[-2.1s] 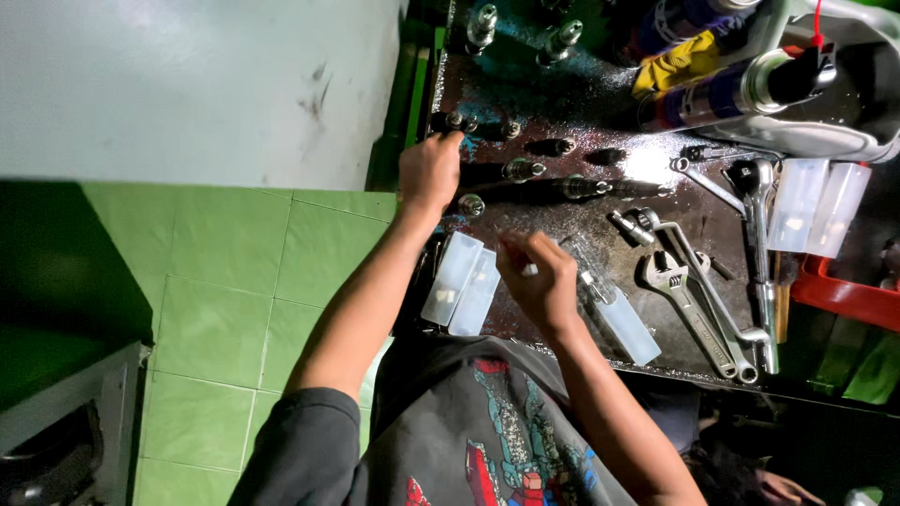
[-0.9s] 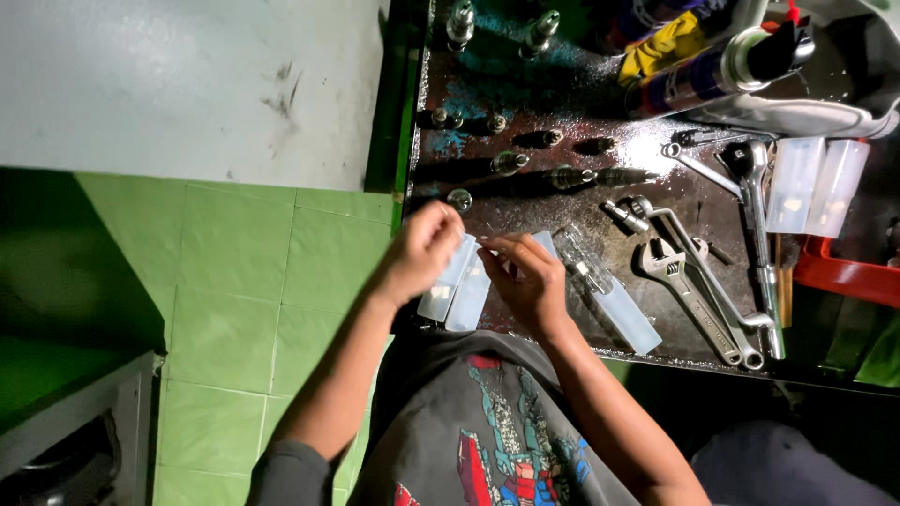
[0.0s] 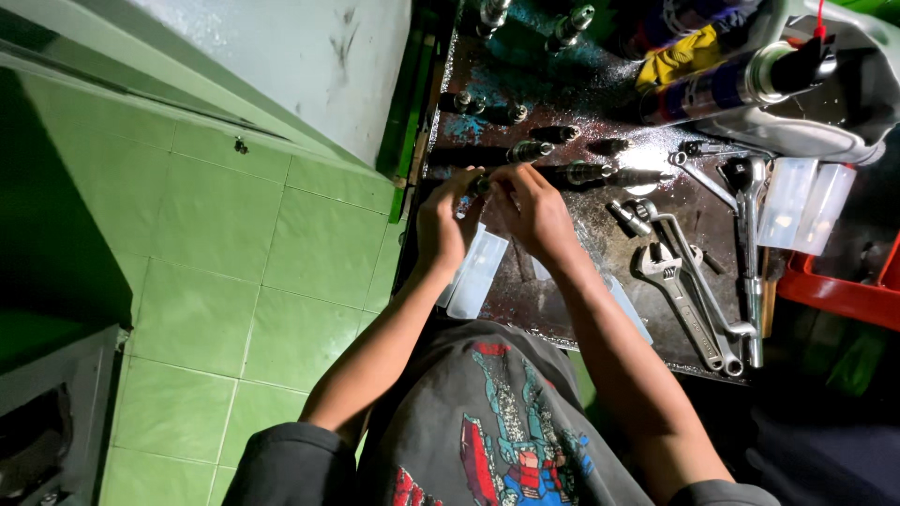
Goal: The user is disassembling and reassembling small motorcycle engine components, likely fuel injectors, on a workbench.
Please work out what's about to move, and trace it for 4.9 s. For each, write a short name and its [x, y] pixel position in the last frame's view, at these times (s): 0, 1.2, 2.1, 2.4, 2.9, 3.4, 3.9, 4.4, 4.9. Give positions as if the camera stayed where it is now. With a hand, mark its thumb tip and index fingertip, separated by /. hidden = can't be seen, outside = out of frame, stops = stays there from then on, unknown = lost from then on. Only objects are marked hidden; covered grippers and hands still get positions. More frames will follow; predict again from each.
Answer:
left hand: [476, 192]/[476, 173] [457, 138]/[464, 128] [453, 135]/[454, 131] [473, 235]/[473, 237] [462, 205]/[474, 174] [486, 201]/[493, 177] [489, 200]/[493, 176] [468, 141]/[470, 138] [467, 130]/[467, 127]
right hand: [490, 185]/[490, 179] [510, 211]/[506, 203] [505, 254]/[507, 245] [480, 250]/[481, 237] [498, 210]/[500, 205] [489, 199]/[485, 194] [495, 199]/[492, 201] [513, 223]/[514, 210] [524, 269]/[525, 258]

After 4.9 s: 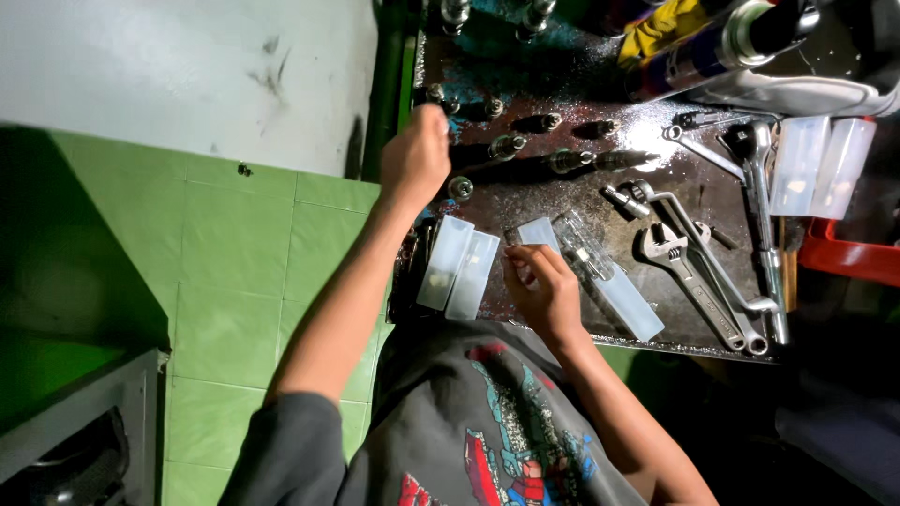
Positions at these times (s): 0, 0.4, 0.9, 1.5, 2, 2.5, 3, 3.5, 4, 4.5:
metal fuel injector body: [460, 188] [460, 188] [458, 191] [464, 206] [590, 278] [706, 298] [769, 305] [773, 305] [768, 309] [485, 212]
long translucent plastic case with clear insert: [613, 282] [613, 282] [613, 282] [613, 282] [613, 282] [613, 282] [613, 282] [613, 282] [613, 282] [663, 274]
left hand: [439, 130]/[439, 126] [468, 246]/[471, 247] [481, 204]/[464, 173] [483, 209]/[478, 189] [592, 283]/[606, 262] [695, 304]/[713, 286] [752, 311]/[777, 292] [762, 311]/[787, 293] [766, 313]/[788, 293] [510, 214]/[500, 198]
right hand: [508, 264]/[507, 253] [478, 253]/[476, 252] [489, 201]/[490, 196] [472, 210]/[466, 205] [595, 286]/[605, 282] [707, 312]/[723, 307] [783, 315]/[804, 306] [798, 316]/[811, 314] [790, 318]/[819, 315] [620, 297]/[626, 277]

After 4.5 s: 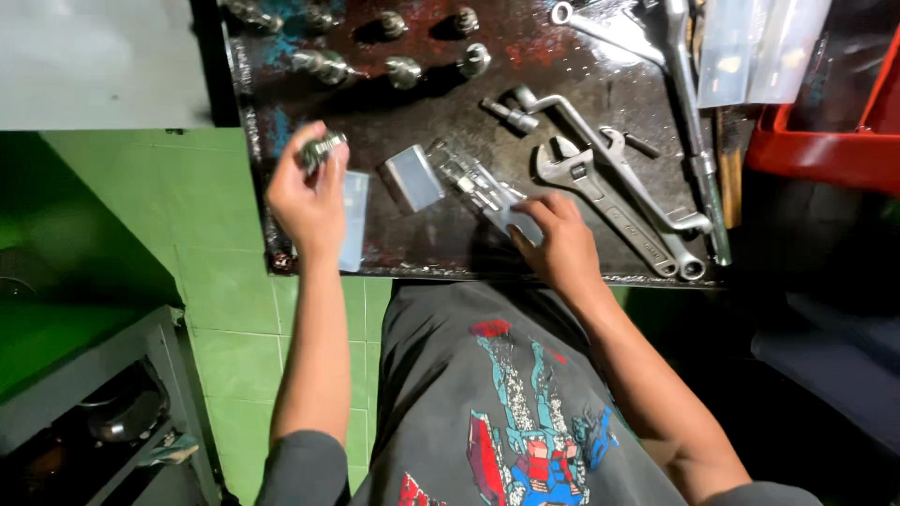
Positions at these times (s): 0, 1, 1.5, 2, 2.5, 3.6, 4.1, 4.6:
metal fuel injector body: [318, 150] [322, 122] [322, 122] [322, 122] [322, 122] [322, 122] [322, 122] [333, 136]
long translucent plastic case with clear insert: [501, 205] [520, 213] [541, 222] [536, 220] [534, 221] [527, 220] [520, 246] [520, 246]
pointed steel injector nozzle: hidden hidden hidden hidden hidden hidden [462, 189] [411, 181]
left hand: [343, 149]/[325, 132] [492, 193]/[503, 186] [501, 187]/[496, 192] [501, 186]/[496, 194] [506, 184]/[501, 191] [504, 202]/[499, 195] [405, 198]/[401, 179] [329, 144]/[329, 116]
right hand: [514, 232]/[517, 209] [517, 233]/[529, 195] [499, 236]/[514, 221] [502, 228]/[524, 212] [467, 238]/[518, 206] [501, 228]/[529, 204] [470, 180]/[492, 172] [417, 191]/[420, 176]

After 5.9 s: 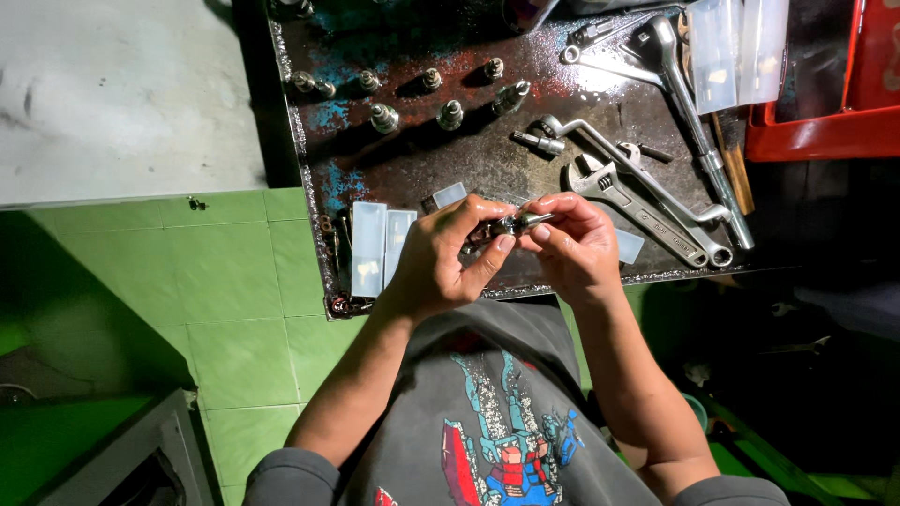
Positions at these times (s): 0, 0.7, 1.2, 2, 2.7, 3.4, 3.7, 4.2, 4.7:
metal fuel injector body: [492, 228] [463, 240] [422, 223] [332, 148] [324, 146] stops
pointed steel injector nozzle: [534, 219] [506, 230] [420, 219] [321, 144] [304, 141] stops
hollow metal injector cap nut: hidden hidden hidden hidden hidden hidden hidden [580, 214] [636, 186]
left hand: [509, 238]/[511, 214] [473, 250]/[482, 224] [432, 230]/[434, 213] [347, 144]/[334, 125] [305, 198]/[272, 164] [298, 250]/[294, 231] [326, 249]/[333, 233] [588, 225]/[587, 203] [664, 181]/[655, 168]
right hand: [536, 229]/[544, 212] [500, 240]/[508, 216] [419, 244]/[424, 180] [342, 96]/[340, 84] [421, 221]/[423, 222] [354, 72]/[351, 67] [411, 91]/[404, 56] [651, 165]/[653, 165] [677, 180]/[658, 173]

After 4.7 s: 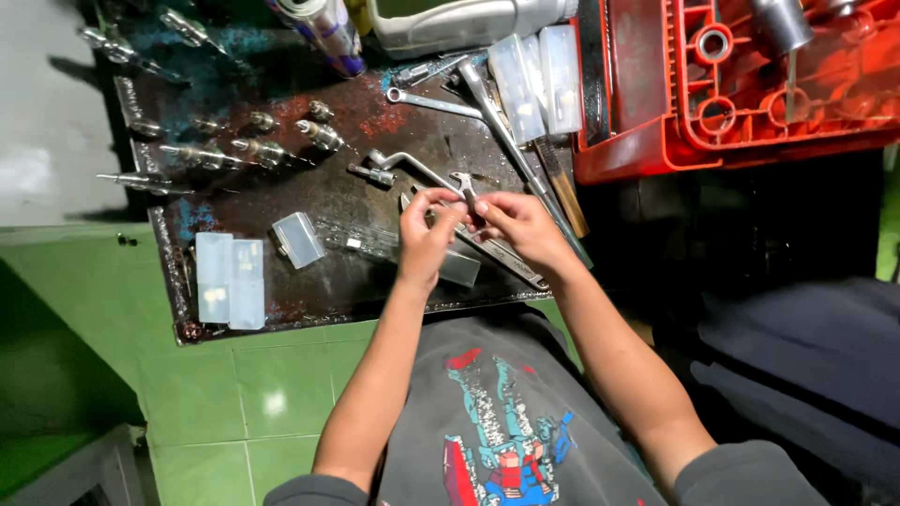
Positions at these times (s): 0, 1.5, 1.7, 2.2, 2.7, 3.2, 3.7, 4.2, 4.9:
hollow metal injector cap nut: [436, 212] [326, 228] [316, 224] [318, 217] [323, 213] [325, 211] [333, 215] [351, 208] [361, 223]
left hand: [460, 207]/[454, 196] [368, 225]/[361, 226] [360, 221]/[354, 218] [362, 213]/[358, 203] [366, 209]/[364, 199] [369, 204]/[363, 196] [377, 202]/[370, 193] [354, 216]/[362, 200] [359, 226]/[373, 219]
right hand: [478, 206]/[468, 201] [375, 219]/[378, 216] [367, 221]/[372, 209] [379, 214]/[381, 203] [380, 216]/[384, 202] [388, 211]/[391, 199] [384, 200]/[396, 175] [359, 217]/[350, 203] [360, 222]/[354, 216]

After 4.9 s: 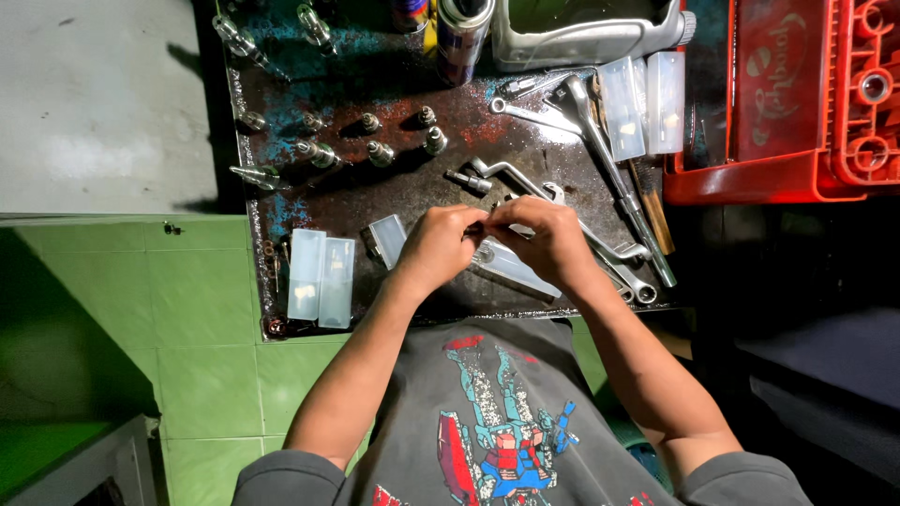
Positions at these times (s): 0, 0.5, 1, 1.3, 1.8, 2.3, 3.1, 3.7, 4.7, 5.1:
hollow metal injector cap nut: [475, 229] [483, 222] [480, 218] [478, 219] [483, 222] [488, 218] [486, 218] [485, 219] [496, 216] [493, 216]
left hand: [472, 232]/[489, 226] [477, 232]/[489, 216] [480, 226]/[483, 215] [473, 223]/[476, 212] [480, 228]/[493, 216] [482, 223]/[488, 216] [480, 228]/[487, 215] [484, 228]/[485, 219] [491, 226]/[499, 211] [486, 226]/[498, 212]
right hand: [488, 229]/[487, 223] [499, 225]/[498, 217] [495, 222]/[494, 212] [493, 217]/[495, 212] [494, 222]/[488, 216] [500, 217]/[498, 211] [493, 220]/[493, 215] [502, 216]/[502, 211] [517, 209]/[516, 212] [503, 217]/[502, 209]

